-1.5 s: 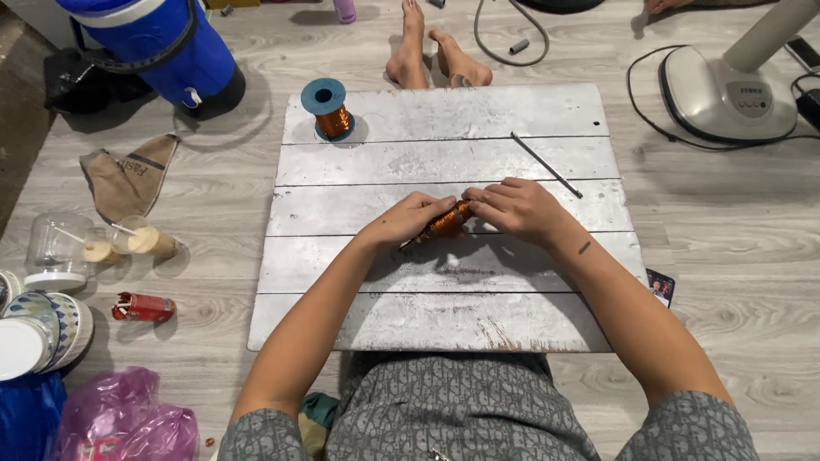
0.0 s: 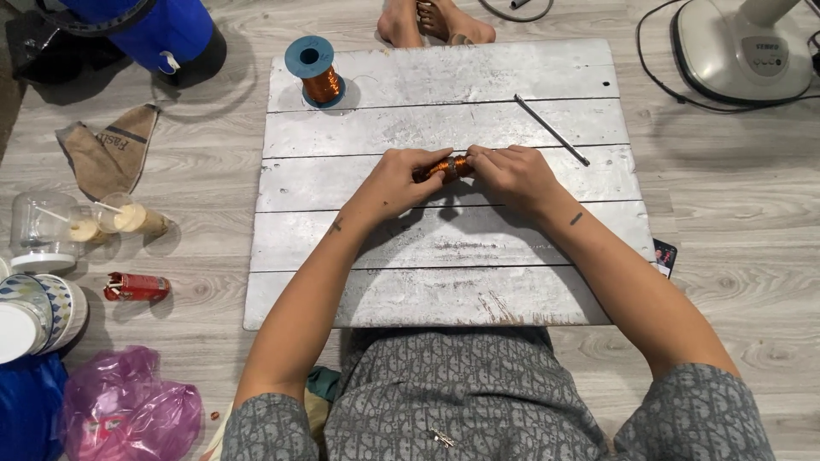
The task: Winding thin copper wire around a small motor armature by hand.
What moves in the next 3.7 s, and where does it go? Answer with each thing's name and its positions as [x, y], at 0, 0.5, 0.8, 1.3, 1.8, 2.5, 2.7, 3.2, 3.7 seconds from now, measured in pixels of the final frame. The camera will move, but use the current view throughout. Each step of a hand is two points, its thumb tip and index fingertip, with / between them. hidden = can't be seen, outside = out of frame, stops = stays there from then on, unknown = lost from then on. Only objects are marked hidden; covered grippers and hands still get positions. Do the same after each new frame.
right hand: [466, 165]/[471, 161] [464, 172]/[473, 160] [468, 173]/[475, 159] [471, 172]/[478, 157] [470, 175]/[476, 157] [467, 174]/[475, 154] [466, 175]/[475, 154] [466, 177]/[474, 156] [465, 182]/[472, 163]

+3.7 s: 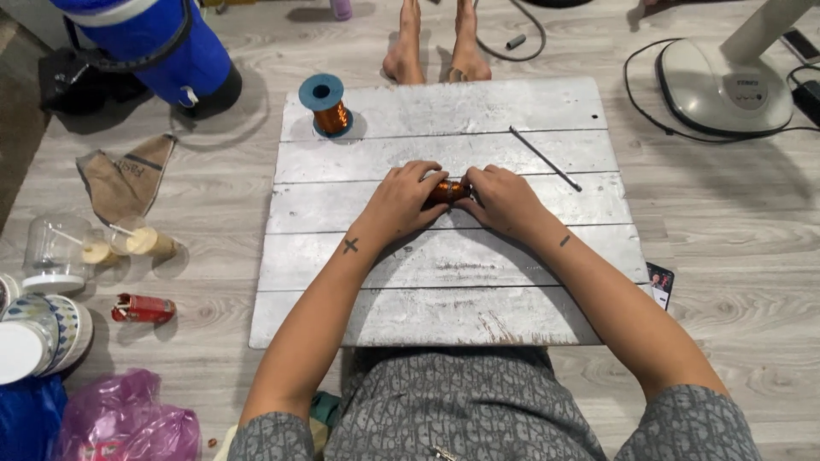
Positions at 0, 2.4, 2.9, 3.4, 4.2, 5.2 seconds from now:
copper-wound motor armature: [443, 192] [436, 229] [436, 229] [436, 229] [436, 229] [443, 201]

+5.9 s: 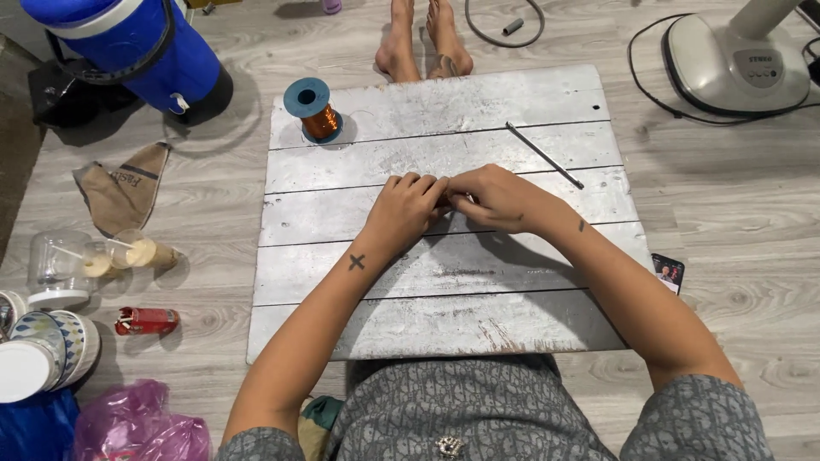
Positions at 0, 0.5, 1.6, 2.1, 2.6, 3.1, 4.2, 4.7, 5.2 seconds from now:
copper-wound motor armature: [438, 200] [435, 189] [446, 236] [444, 235] [439, 213] [428, 201] [421, 239] [404, 202] [414, 229]
left hand: [440, 206]/[446, 177] [447, 198]/[436, 172] [449, 251]/[451, 222] [449, 249]/[456, 215] [440, 227]/[438, 196] [433, 210]/[432, 184] [434, 252]/[428, 234] [421, 219]/[413, 197] [430, 247]/[422, 222]
right hand: [459, 200]/[463, 210] [466, 229]/[474, 236] [465, 200]/[469, 200] [488, 174]/[482, 179] [453, 221]/[440, 168] [449, 209]/[448, 206] [445, 204]/[448, 205] [442, 219]/[440, 228] [450, 198]/[449, 201]

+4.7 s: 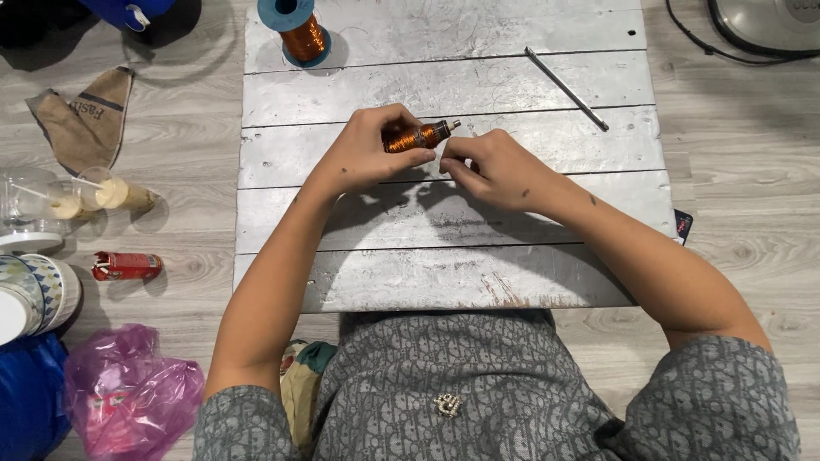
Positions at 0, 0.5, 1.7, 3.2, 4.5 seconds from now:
copper-wound motor armature: [410, 138] [421, 171] [424, 177] [417, 176] [458, 231]
left hand: [428, 159]/[419, 133] [437, 192]/[429, 163] [437, 197]/[427, 173] [432, 198]/[419, 179] [467, 254]/[472, 233]
right hand: [452, 159]/[449, 170] [462, 135]/[460, 138] [451, 139]/[450, 139] [453, 164]/[461, 166] [389, 143]/[370, 127]

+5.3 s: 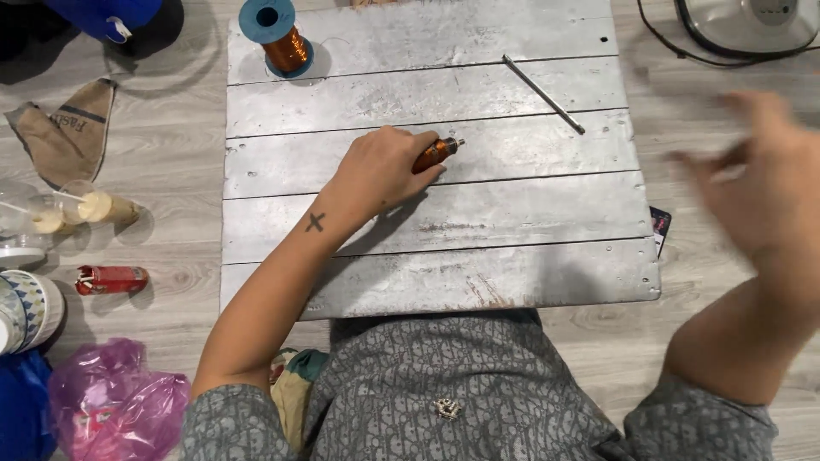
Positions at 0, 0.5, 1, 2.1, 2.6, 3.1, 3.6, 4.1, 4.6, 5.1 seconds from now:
copper-wound motor armature: [430, 156] [424, 125] [400, 116] [400, 135] [418, 180] [397, 136] [403, 166] [402, 148] [402, 167] [404, 147]
left hand: [438, 165]/[429, 148] [429, 135]/[420, 99] [422, 133]/[419, 101] [416, 155]/[398, 123] [427, 195]/[421, 165] [404, 152]/[396, 127] [410, 179]/[408, 153] [411, 163]/[404, 143] [412, 181]/[409, 156] [414, 162]/[403, 141]
right hand: [676, 157]/[721, 95] [451, 133]/[466, 110] [454, 145]/[455, 175] [434, 161]/[440, 168] [450, 134]/[447, 132] [428, 164]/[421, 163] [438, 153]/[437, 152] [429, 165]/[429, 165] [435, 167]/[438, 172] [433, 162]/[436, 162]

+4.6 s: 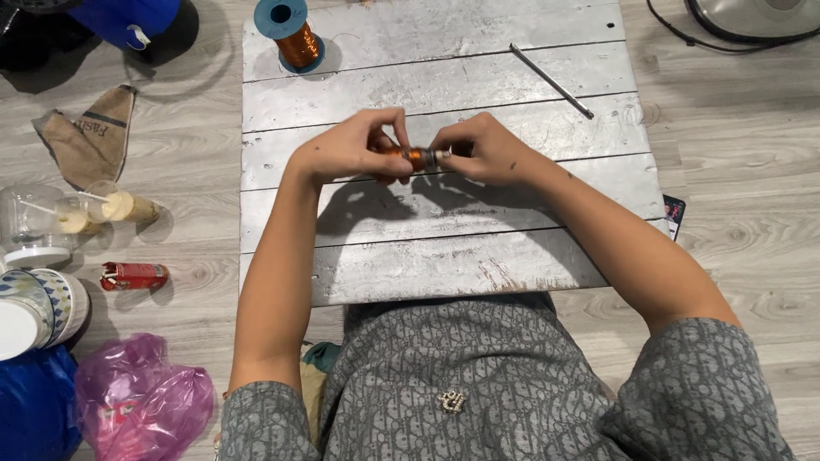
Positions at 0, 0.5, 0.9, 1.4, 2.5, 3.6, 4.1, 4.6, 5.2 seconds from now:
copper-wound motor armature: [402, 159] [404, 139] [398, 132] [414, 171] [384, 123] [403, 143] [404, 134] [414, 165] [402, 134]
left hand: [412, 172]/[409, 148] [414, 153]/[403, 133] [405, 146]/[394, 124] [424, 183]/[417, 162] [396, 138]/[382, 119] [416, 156]/[407, 132] [412, 158]/[400, 126] [424, 186]/[412, 160] [411, 156]/[404, 125]
right hand: [435, 158]/[438, 162] [432, 152]/[435, 152] [428, 162]/[432, 166] [444, 134]/[443, 134] [433, 174]/[428, 174] [435, 150]/[433, 151] [436, 153]/[435, 163] [444, 138]/[438, 136] [438, 146]/[432, 150]

